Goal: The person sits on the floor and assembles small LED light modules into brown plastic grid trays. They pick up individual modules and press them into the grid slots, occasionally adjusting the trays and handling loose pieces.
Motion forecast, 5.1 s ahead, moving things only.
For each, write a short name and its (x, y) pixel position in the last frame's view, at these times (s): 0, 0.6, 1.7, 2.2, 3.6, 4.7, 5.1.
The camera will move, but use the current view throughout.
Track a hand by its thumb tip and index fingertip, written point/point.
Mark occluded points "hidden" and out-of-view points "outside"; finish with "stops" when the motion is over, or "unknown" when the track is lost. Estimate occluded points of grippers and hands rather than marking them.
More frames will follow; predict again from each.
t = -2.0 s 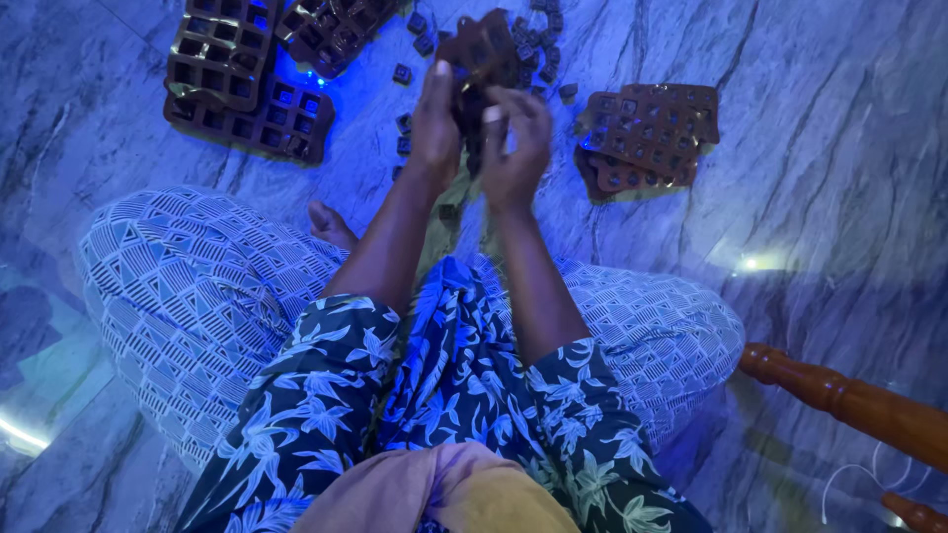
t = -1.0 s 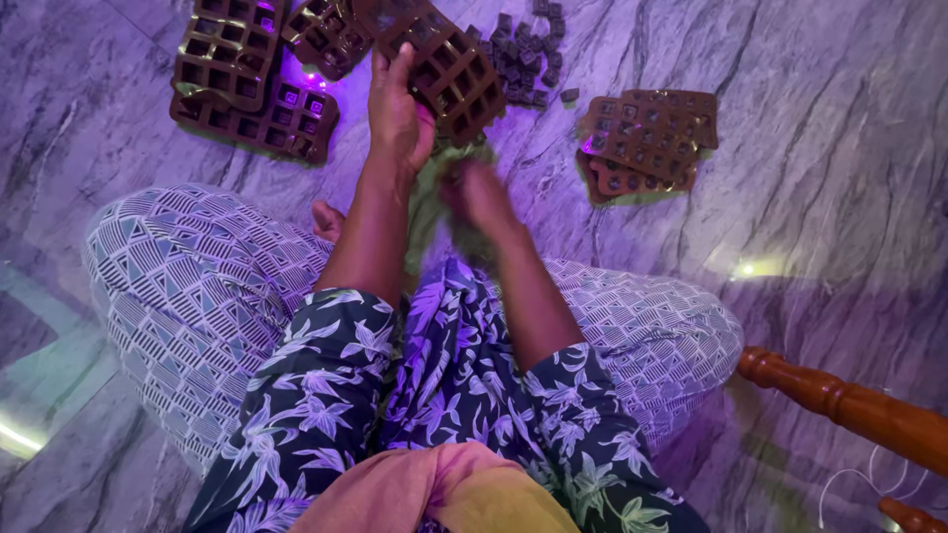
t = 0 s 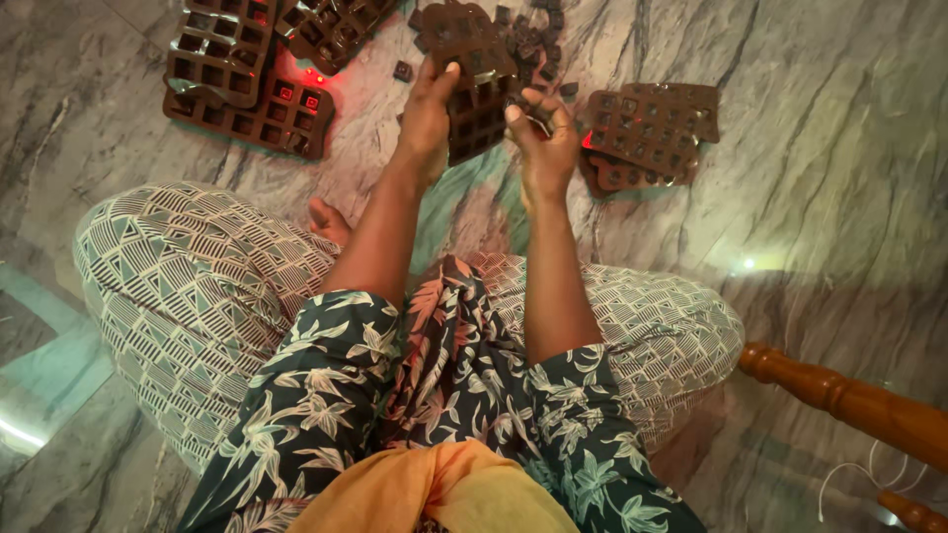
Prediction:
brown plastic grid tray: (467, 77) (481, 74) (480, 67) (395, 53) (474, 82) (435, 59) (456, 68)
small dark cube module: hidden hidden hidden hidden hidden (486, 119) (499, 93)
left hand: (454, 67)/(466, 44) (475, 77)/(478, 46) (467, 72)/(475, 47) (402, 42)/(361, 26) (488, 103)/(462, 47) (378, 24)/(414, 7) (416, 37)/(452, 25)
right hand: (513, 109)/(527, 92) (496, 114)/(511, 94) (489, 109)/(498, 90) (505, 128)/(509, 112) (526, 92)/(533, 72) (489, 119)/(494, 106) (505, 102)/(510, 83)

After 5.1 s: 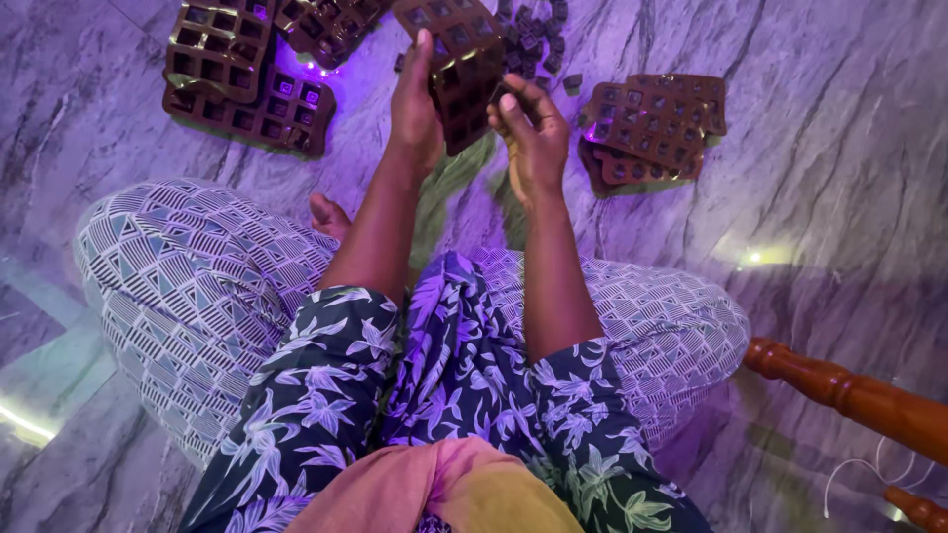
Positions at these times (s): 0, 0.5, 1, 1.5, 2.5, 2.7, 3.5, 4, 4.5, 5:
brown plastic grid tray: (458, 67) (483, 77) (491, 87) (406, 51) (452, 65) (459, 71) (458, 65) (424, 51) (453, 60) (468, 73)
small dark cube module: (501, 92) (480, 100) hidden hidden hidden hidden hidden hidden hidden hidden
left hand: (418, 35)/(454, 23) (459, 60)/(485, 58) (482, 102)/(482, 73) (373, 40)/(366, 22) (433, 72)/(435, 32) (448, 85)/(446, 46) (449, 80)/(444, 46) (421, 65)/(401, 38) (457, 80)/(435, 45) (472, 101)/(455, 55)
right hand: (507, 100)/(512, 81) (484, 108)/(492, 95) (500, 111)/(504, 109) (487, 144)/(472, 106) (533, 112)/(543, 97) (523, 108)/(539, 91) (490, 114)/(498, 95) (518, 132)/(522, 104) (518, 104)/(533, 80) (505, 110)/(516, 91)

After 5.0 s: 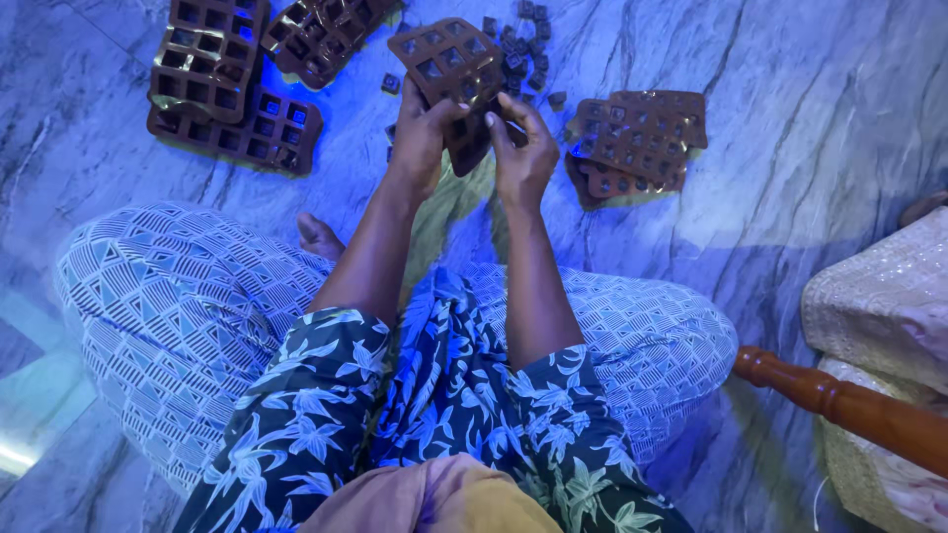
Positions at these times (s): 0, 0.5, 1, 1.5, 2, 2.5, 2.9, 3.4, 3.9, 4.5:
brown plastic grid tray: (453, 84) (460, 97) (402, 58) (428, 64) (455, 76) (376, 57) (409, 55) (429, 76) (435, 84) (403, 66)
small dark cube module: hidden hidden hidden (495, 111) (460, 122) hidden hidden hidden hidden hidden
left hand: (458, 112)/(440, 66) (455, 112)/(444, 69) (365, 52)/(375, 40) (411, 69)/(411, 42) (450, 88)/(447, 65) (352, 57)/(356, 37) (389, 64)/(385, 34) (410, 60)/(409, 40) (427, 62)/(443, 54) (383, 57)/(376, 41)
right hand: (491, 120)/(502, 101) (501, 106)/(507, 89) (431, 173)/(428, 151) (505, 120)/(504, 102) (460, 126)/(466, 119) (520, 130)/(527, 132) (468, 159)/(469, 138) (452, 152)/(456, 121) (446, 159)/(446, 126) (478, 142)/(477, 119)

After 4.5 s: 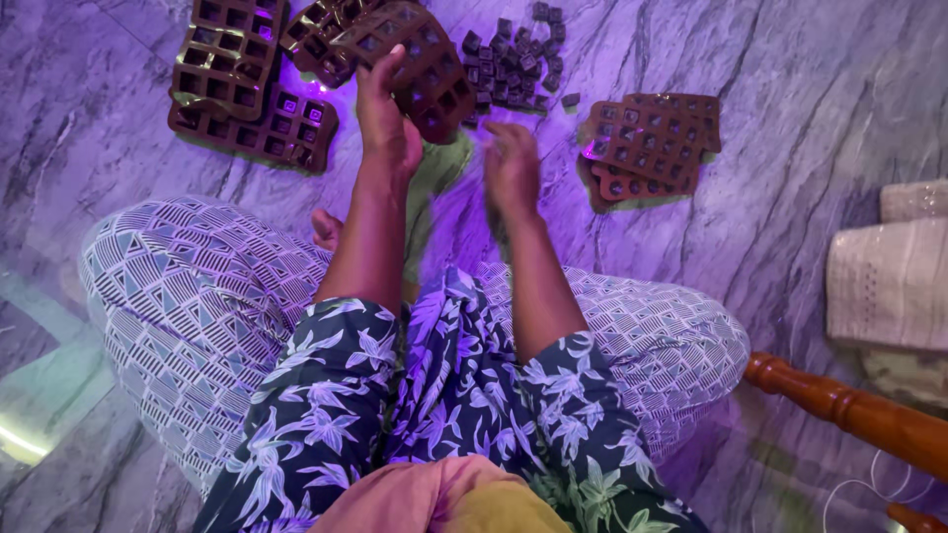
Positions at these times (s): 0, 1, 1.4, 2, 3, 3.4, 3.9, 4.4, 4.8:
brown plastic grid tray: (415, 64) (427, 65) (444, 64) (450, 71) (411, 59) (441, 65) (433, 63) (435, 63) (449, 62)
left hand: (395, 55)/(389, 39) (440, 96)/(398, 41) (455, 112)/(411, 35) (459, 116)/(416, 35) (414, 78)/(376, 35) (445, 93)/(413, 40) (440, 92)/(412, 44) (444, 94)/(412, 41) (454, 107)/(420, 34)
right hand: (488, 141)/(488, 118) (501, 122)/(517, 99) (469, 144)/(476, 115) (471, 132)/(482, 115) (482, 144)/(489, 101) (478, 134)/(487, 111) (507, 119)/(530, 91) (518, 98)/(531, 85) (485, 105)/(507, 89)

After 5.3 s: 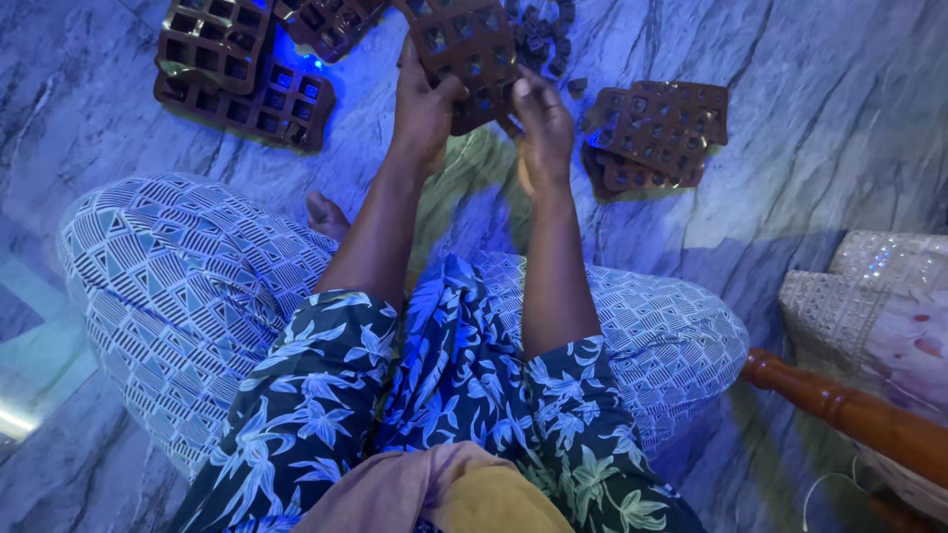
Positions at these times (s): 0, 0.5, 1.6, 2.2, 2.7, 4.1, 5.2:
brown plastic grid tray: (464, 55) (473, 62) (688, 98) (666, 120) stops
brown plastic grid tray: (247, 102) (247, 102) (247, 102) (256, 98) (267, 90) (490, 106) (498, 128)
left hand: (462, 91)/(441, 20) (466, 100)/(447, 31) (394, 76)/(383, 60) (282, 74)/(246, 124) (290, 50)/(295, 47) (487, 154)/(470, 71) (491, 115)/(490, 85)
right hand: (523, 89)/(518, 75) (508, 95)/(512, 90) (696, 108)/(718, 111) (579, 120)/(582, 97) (460, 139)/(464, 117) (531, 104)/(553, 90) (528, 109)/(514, 101)

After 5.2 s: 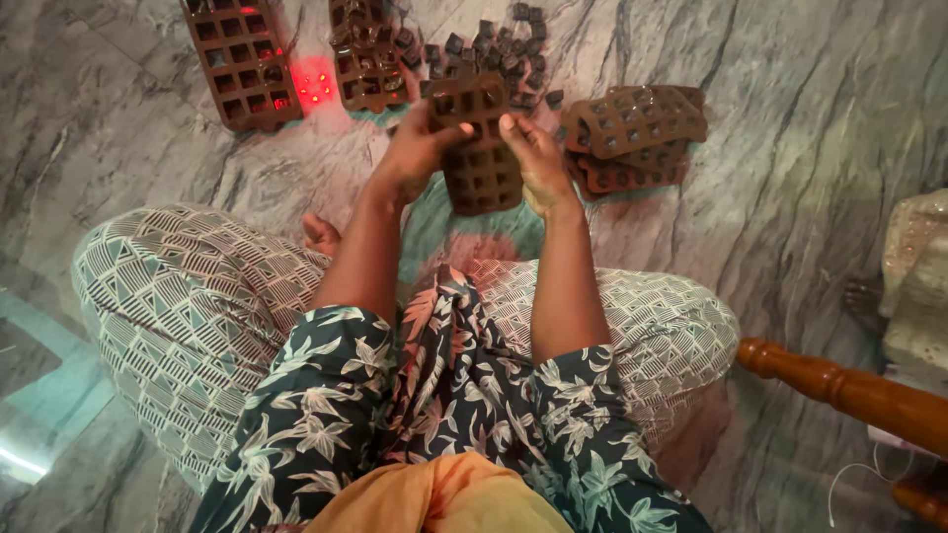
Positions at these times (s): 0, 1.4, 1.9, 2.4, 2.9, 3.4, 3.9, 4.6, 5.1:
brown plastic grid tray: (477, 144) (482, 164) (471, 163) (476, 162) (475, 166) (461, 141) (431, 114) (459, 149) (458, 150)
left hand: (469, 132)/(467, 104) (464, 126)/(485, 125) (455, 115)/(484, 122) (468, 119)/(490, 125) (472, 124)/(493, 129) (431, 86)/(461, 100) (386, 71)/(407, 63) (449, 105)/(468, 113) (449, 105)/(471, 116)
right hand: (504, 123)/(491, 117) (520, 134)/(526, 110) (536, 121)/(536, 116) (525, 129)/(525, 118) (513, 135)/(517, 128) (534, 126)/(542, 119) (477, 150)/(472, 130) (479, 123)/(485, 108) (476, 127)/(477, 113)

